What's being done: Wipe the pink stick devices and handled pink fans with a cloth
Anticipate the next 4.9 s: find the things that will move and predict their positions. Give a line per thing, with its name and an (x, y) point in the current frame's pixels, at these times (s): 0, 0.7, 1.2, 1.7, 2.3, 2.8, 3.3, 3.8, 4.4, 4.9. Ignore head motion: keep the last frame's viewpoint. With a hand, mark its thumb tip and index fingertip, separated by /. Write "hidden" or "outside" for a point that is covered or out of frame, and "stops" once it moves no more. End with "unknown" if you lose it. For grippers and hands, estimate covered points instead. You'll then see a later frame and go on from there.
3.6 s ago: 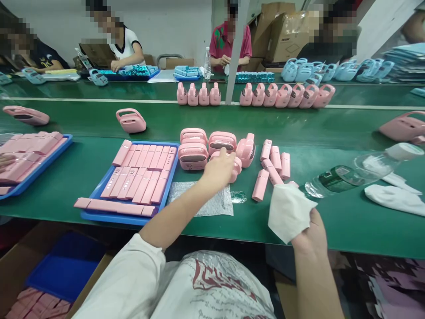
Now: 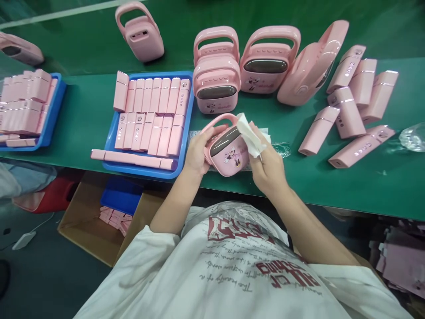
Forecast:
white wiping cloth: (250, 136) (279, 168) (290, 139) (258, 178) (307, 157) (404, 151) (276, 6) (247, 23) (299, 52) (257, 120)
pink stick device: (319, 130) (319, 130) (319, 130) (319, 130) (317, 125) (357, 109) outside (227, 30) (252, 24) (252, 24)
pink handled fan: (227, 149) (246, 144) (240, 155) (238, 150) (232, 138) outside outside (215, 5) stops
pink handled fan: (141, 35) (141, 35) (141, 35) (141, 35) (141, 35) (141, 35) (141, 35) (157, 33) (205, 122) (228, 149)
left hand: (213, 127)/(225, 126) (224, 137)/(239, 109) (230, 137)/(244, 131) unknown
right hand: (247, 154)/(241, 129) (256, 188)/(279, 164) (305, 150)/(276, 135) (285, 210)/(253, 202) (291, 146)/(300, 128) (367, 129)/(339, 121) (246, 4)/(253, 8) (224, 15)/(231, 13) (274, 61)/(276, 53) (259, 125)/(255, 135)

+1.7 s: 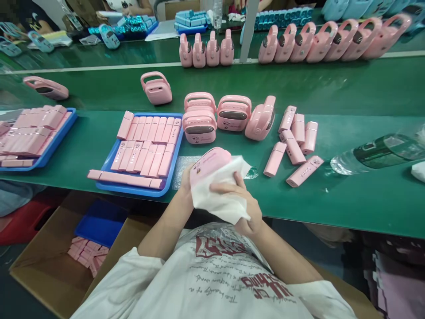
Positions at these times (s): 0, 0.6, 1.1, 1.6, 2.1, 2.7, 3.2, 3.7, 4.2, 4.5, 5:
white wiping cloth: (222, 191) (272, 179) (308, 173) (239, 83) (223, 89) (244, 114) (228, 150) (213, 175) (225, 164) (228, 158) (232, 154)
pink stick device: (275, 159) (275, 155) (286, 147) (227, 77) (211, 91) (224, 92) stops
pink handled fan: (213, 172) (201, 162) (186, 48) (195, 66) (202, 79) stops
pink handled fan: (157, 90) (157, 90) (157, 90) (157, 90) (160, 90) (185, 151) (206, 170) (200, 168) (201, 173) (200, 171) (205, 166)
right hand: (238, 212)/(221, 211) (259, 170)/(265, 157) (285, 159)/(279, 153) (221, 81)/(226, 83) (208, 85)/(212, 83) (232, 117)/(233, 113) (229, 154)/(229, 161) (213, 186)/(201, 177) (218, 187)/(211, 182) (228, 156)/(225, 157) (244, 133)/(232, 138)

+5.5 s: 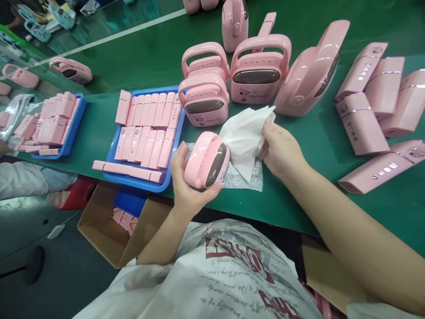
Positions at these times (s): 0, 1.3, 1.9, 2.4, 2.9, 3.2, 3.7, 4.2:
white wiping cloth: (246, 137) (218, 146) (211, 147) (218, 147) (215, 147) (213, 146) (214, 148) (218, 146)
pink handled fan: (207, 161) (218, 172) (213, 173) (218, 171) (215, 164) (214, 171) stops
left hand: (219, 182)/(190, 146) (219, 200)/(211, 158) (209, 201)/(201, 160) (202, 194)/(211, 160) (201, 191)/(210, 158) (205, 199)/(209, 160) (210, 198)/(217, 159) (210, 195)/(215, 155)
right hand: (264, 113)/(243, 127) (219, 199)/(217, 154) (213, 202)/(218, 146) (209, 192)/(217, 158) unknown

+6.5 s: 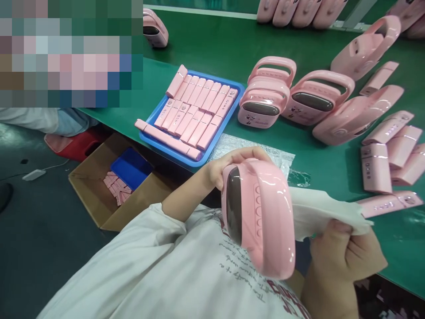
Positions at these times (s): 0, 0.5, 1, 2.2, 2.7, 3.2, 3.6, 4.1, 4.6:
white wiping cloth: (322, 213) (332, 172) (307, 199) (380, 199) outside outside (284, 53) (291, 25) (405, 103)
pink handled fan: (258, 215) (276, 175) (285, 159) (275, 148) (243, 10) (232, 35) (247, 34) stops
pink stick device: (386, 204) (386, 204) (386, 204) (386, 204) (408, 132) outside (316, 47) (254, 59) (254, 59)
pink handled fan: (261, 105) (261, 105) (261, 105) (261, 105) (261, 105) (261, 105) (261, 105) (259, 103) (274, 147)
left hand: (226, 188)/(259, 167) (281, 170)/(275, 159) (271, 163)/(263, 138) (254, 167)/(271, 137) (246, 33)/(233, 6) (233, 49)/(220, 37) (251, 73)/(253, 65) (259, 94)/(265, 85) (291, 123)/(278, 121)
right hand: (334, 220)/(321, 222) (296, 184)/(291, 165) (285, 214)/(311, 193) (367, 185)/(360, 181) unknown

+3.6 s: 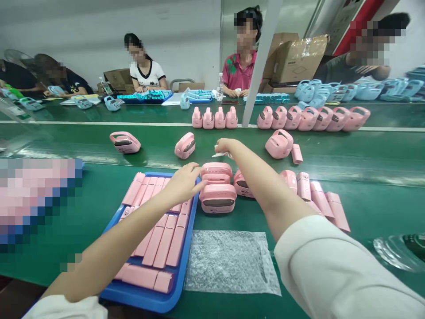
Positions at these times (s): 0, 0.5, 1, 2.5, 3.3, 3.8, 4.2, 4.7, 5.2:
white wiping cloth: (221, 153) (218, 145) (308, 200) (270, 282) (253, 234) (241, 252) (260, 238) (244, 266) (262, 281)
pink stick device: (258, 154) (232, 157) stops
pink handled fan: (218, 198) (219, 198) (250, 253) (243, 261) (248, 277) (251, 298) (253, 272) (243, 251) (240, 244)
left hand: (203, 180)/(203, 171) (216, 196)/(217, 187) (252, 238)/(241, 228) (234, 234)/(251, 226) (224, 258)/(245, 229) (231, 271)/(228, 219) (250, 262)/(236, 219) (235, 240)/(230, 227) (225, 231)/(229, 222)
right hand: (212, 153)/(217, 153) (205, 141)/(211, 144) (294, 179)/(311, 198) (268, 313)/(256, 255) (250, 243)/(239, 231) (237, 271)/(222, 259) (263, 245)/(245, 230) (241, 318)/(224, 304) (238, 312)/(229, 305)

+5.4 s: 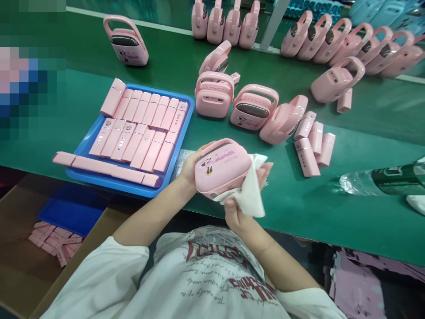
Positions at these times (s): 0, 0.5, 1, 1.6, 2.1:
white wiping cloth: (249, 188) (252, 166) (310, 187) (304, 182) (306, 183)
pink handled fan: (222, 168) (218, 189) (213, 171) (226, 123) (211, 120)
left hand: (212, 148)/(216, 143) (212, 157)/(217, 148) (213, 165)/(224, 162) (219, 110)/(234, 104) (195, 103)/(204, 96)
right hand: (228, 201)/(259, 166) (248, 171)/(231, 173) (306, 173)/(312, 167) (302, 168)/(305, 168) (304, 168)/(303, 171)

